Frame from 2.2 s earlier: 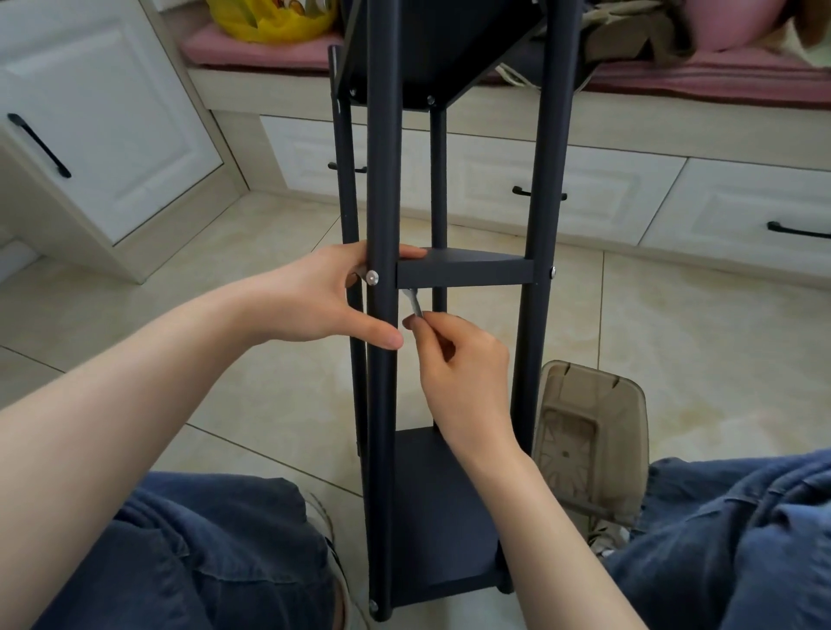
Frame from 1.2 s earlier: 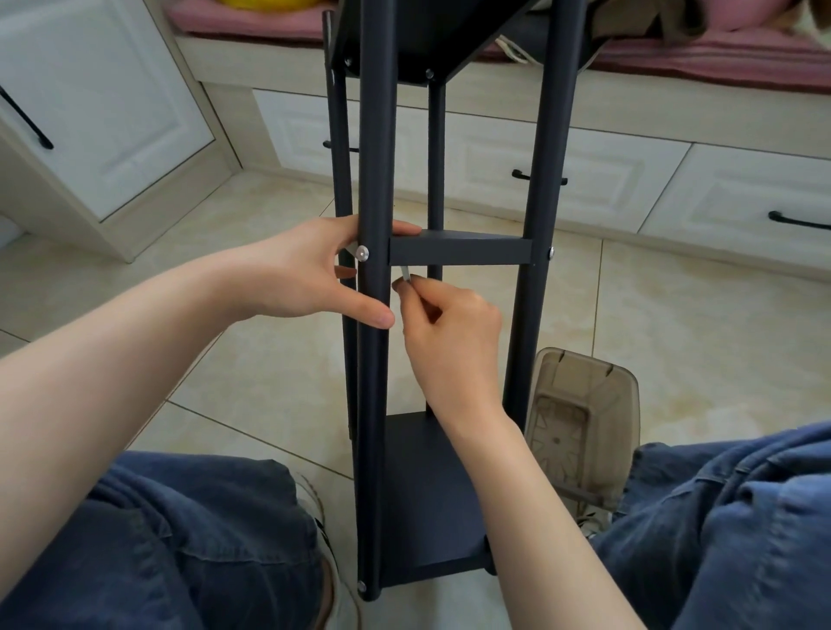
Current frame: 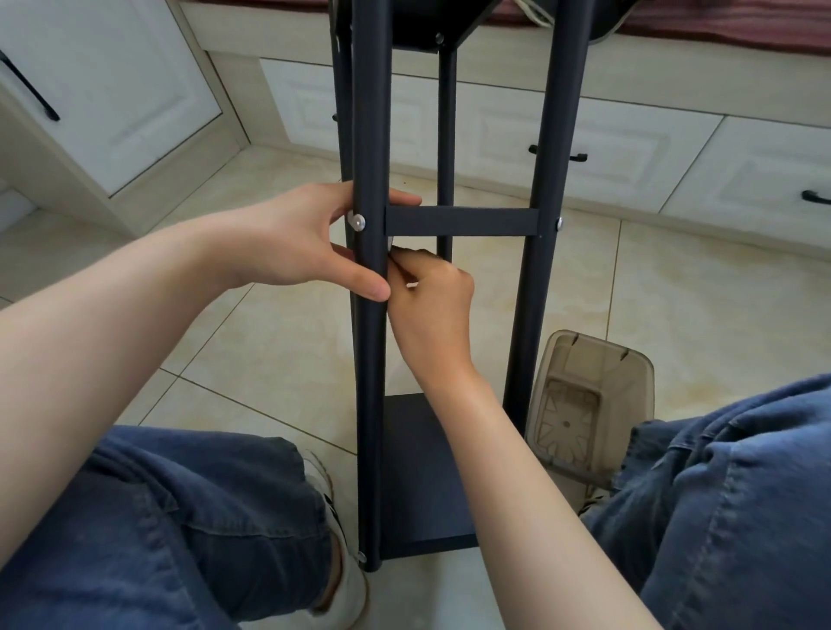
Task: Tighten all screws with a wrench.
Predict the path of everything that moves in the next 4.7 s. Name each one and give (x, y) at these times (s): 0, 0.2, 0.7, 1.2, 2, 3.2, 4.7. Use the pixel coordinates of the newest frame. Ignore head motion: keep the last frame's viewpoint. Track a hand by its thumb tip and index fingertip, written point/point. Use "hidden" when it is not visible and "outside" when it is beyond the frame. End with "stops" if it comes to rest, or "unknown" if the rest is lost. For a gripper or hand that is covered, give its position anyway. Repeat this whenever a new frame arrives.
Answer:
small silver wrench: (391, 246) (403, 254) (414, 260) (414, 248) (394, 242) (404, 249) (521, 182)
right hand: (384, 259)/(371, 275) (399, 265)/(387, 282) (414, 270)/(398, 294) (410, 253)/(398, 265) (399, 251)/(386, 265) (407, 259)/(397, 265) (518, 193)/(501, 225)

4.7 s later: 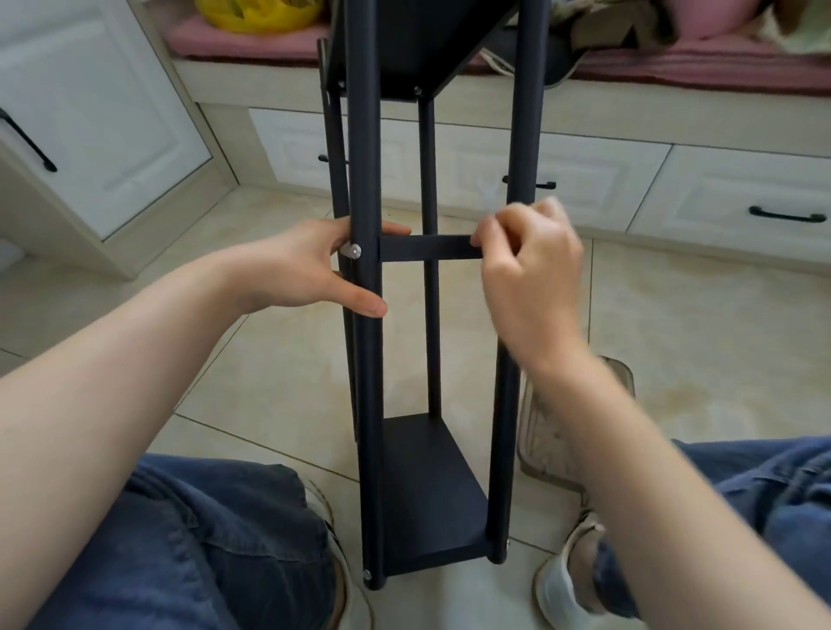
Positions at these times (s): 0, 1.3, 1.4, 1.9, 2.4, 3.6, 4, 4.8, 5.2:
black three-tier shelf rack: (426, 247) (419, 235) (419, 236) (418, 239) (419, 227) (421, 253) (410, 220) (395, 215) (390, 213)
small silver wrench: (491, 212) (467, 56) (451, 56) (381, 73) (357, 85) (465, 197) (423, 276) (374, 247) (367, 245)
left hand: (383, 314)/(410, 232) (340, 317)/(363, 235) (338, 318)/(359, 235) (311, 297)/(317, 244) (388, 220)/(381, 167) (434, 178)/(418, 88) (401, 156)/(398, 67) (379, 154)/(381, 64) (370, 151)/(369, 61)
right hand: (489, 221)/(476, 248) (451, 86)/(435, 101) (442, 88)/(424, 104) (382, 108)/(373, 130) (361, 103)/(347, 119) (463, 208)/(441, 226) (419, 286)/(404, 299) (370, 256)/(370, 281) (363, 255)/(362, 277)

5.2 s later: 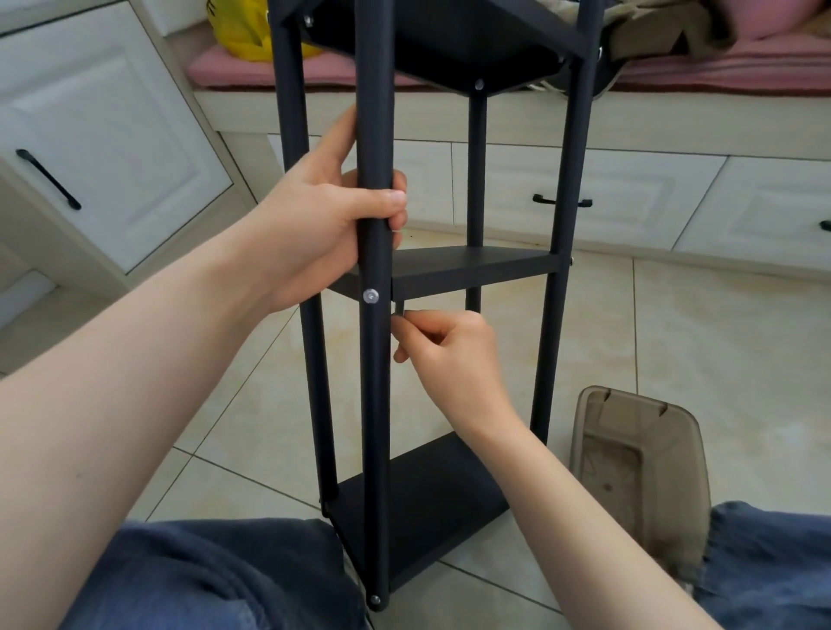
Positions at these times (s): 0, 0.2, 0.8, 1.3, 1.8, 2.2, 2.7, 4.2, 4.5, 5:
black three-tier shelf rack: (426, 270) (424, 268) (422, 260) (413, 256) (413, 257) (415, 261) (418, 269) (404, 274) stops
small silver wrench: (400, 308) (398, 305) (379, 287) (363, 298) (370, 299) (369, 291) (375, 294) (347, 298) (344, 297) (344, 315)
left hand: (403, 203)/(401, 100) (398, 205)/(395, 103) (381, 188)/(387, 105) (363, 183)/(373, 104) (367, 184)/(372, 111) (373, 160)/(368, 122) (373, 170)/(369, 130) (348, 176)/(343, 140) stops
right hand: (394, 316)/(396, 350) (392, 315)/(389, 346) (374, 292)/(373, 298) (356, 310)/(372, 335) (371, 309)/(365, 334) (371, 300)/(370, 327) (369, 298)/(366, 317) (344, 306)/(353, 339) (344, 302)/(338, 316) (350, 324)/(362, 352)

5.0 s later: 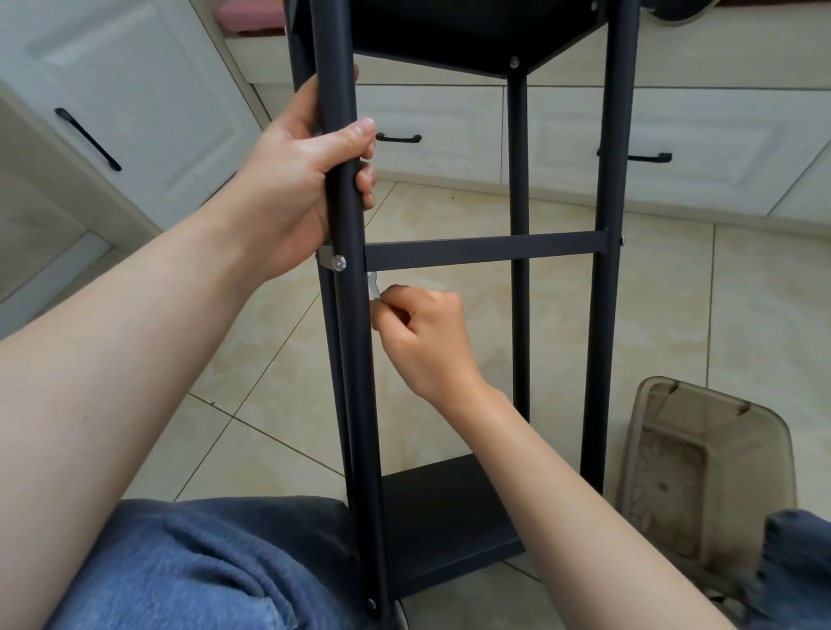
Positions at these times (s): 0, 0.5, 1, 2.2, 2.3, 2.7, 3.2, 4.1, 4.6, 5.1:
black three-tier shelf rack: (444, 251) (452, 249) (452, 250) (467, 263) (466, 271) (480, 302) (498, 286) (424, 250) (424, 263) (428, 261)
small silver wrench: (374, 292) (386, 274) (384, 271) (621, 170) (629, 192) (705, 233) (720, 137) (584, 50) (537, 16) (482, 19)
left hand: (375, 127)/(374, 78) (386, 124)/(386, 67) (388, 124)/(387, 70) (426, 105)/(408, 68) (424, 97)/(398, 95) (421, 115)/(398, 136) (439, 85)/(410, 105) (237, 119)/(241, 144) (212, 132)/(222, 140) (512, 282)/(485, 204)
right hand: (380, 303)/(394, 336) (386, 283)/(389, 318) (383, 278)/(377, 305) (613, 181)/(596, 229) (622, 203)/(613, 248) (697, 247)/(695, 284) (691, 157)/(675, 183) (562, 80)/(541, 115) (513, 52)/(492, 88) (461, 64)/(444, 92)

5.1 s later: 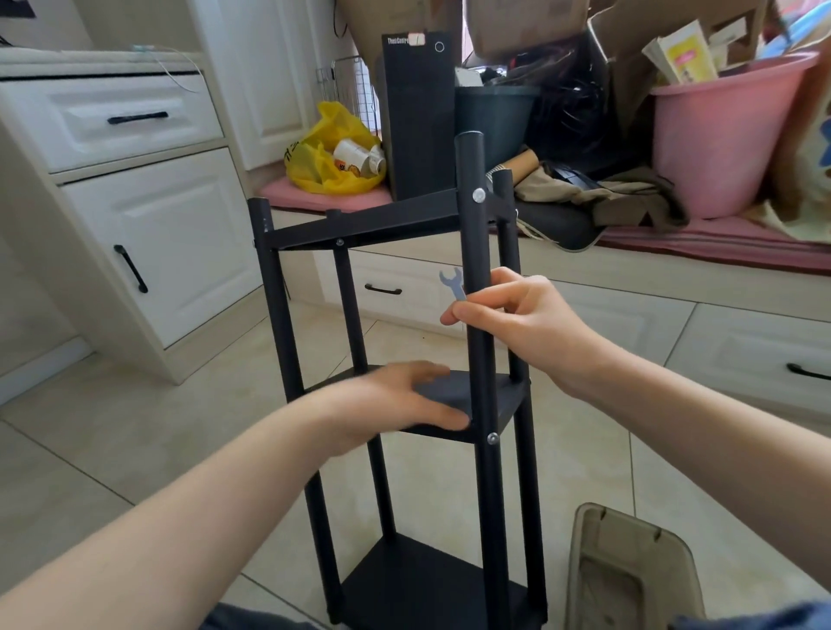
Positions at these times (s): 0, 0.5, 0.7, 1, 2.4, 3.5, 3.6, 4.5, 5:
black three-tier shelf rack: (426, 399) (423, 407) (423, 399) (412, 391) (368, 377) stops
small silver wrench: (458, 292) (454, 276) (472, 275) (481, 314) (348, 403) (336, 396) (339, 400) (336, 398) (334, 393)
left hand: (471, 414)/(455, 363) (480, 344)/(478, 359) (460, 328)/(457, 345) (435, 310)/(431, 321) (360, 286)/(345, 298) (355, 285)/(339, 296) stops
right hand: (448, 307)/(439, 318) (446, 292)/(432, 305) (464, 293)/(449, 305) (474, 325)/(459, 342) (348, 411)/(339, 434) (330, 402)/(322, 421) (334, 409)/(326, 431) (338, 404)/(340, 437) (328, 395)/(317, 405)

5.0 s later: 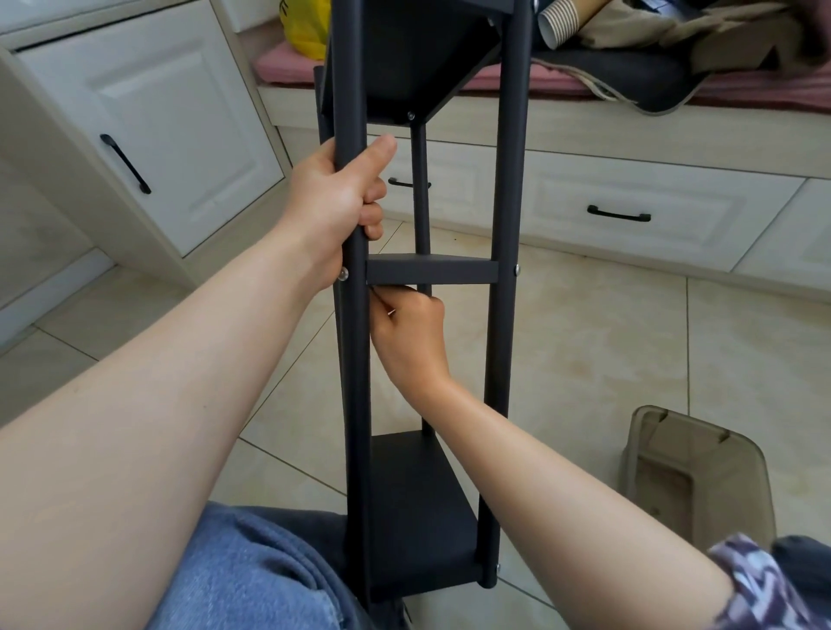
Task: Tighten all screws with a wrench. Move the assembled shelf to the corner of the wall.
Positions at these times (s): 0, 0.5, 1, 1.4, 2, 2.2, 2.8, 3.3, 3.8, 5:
black three-tier shelf rack: (414, 268) (414, 270) (414, 269) (413, 270) (413, 268) (414, 267) (420, 267) (430, 271) (444, 270) (476, 295)
small silver wrench: (374, 288) (378, 316) (378, 302) (377, 298) (375, 291) (377, 301) (382, 327) (551, 366) (678, 468) (745, 571)
left hand: (396, 137)/(375, 158) (394, 138)/(380, 155) (395, 138)/(376, 157) (393, 138)/(376, 155) (394, 135)/(376, 156) (394, 135)/(376, 156) (402, 136)/(387, 152) (412, 140)/(404, 150) (434, 138)/(424, 157) (495, 188)/(490, 204)
right hand: (367, 290)/(355, 303) (377, 321)/(385, 354) (379, 306)/(383, 344) (378, 302)/(375, 338) (370, 295)/(358, 318) (367, 288)/(350, 302) (377, 335)/(377, 368) (518, 370)/(517, 402) (663, 472)/(669, 502) (616, 181)/(609, 181)

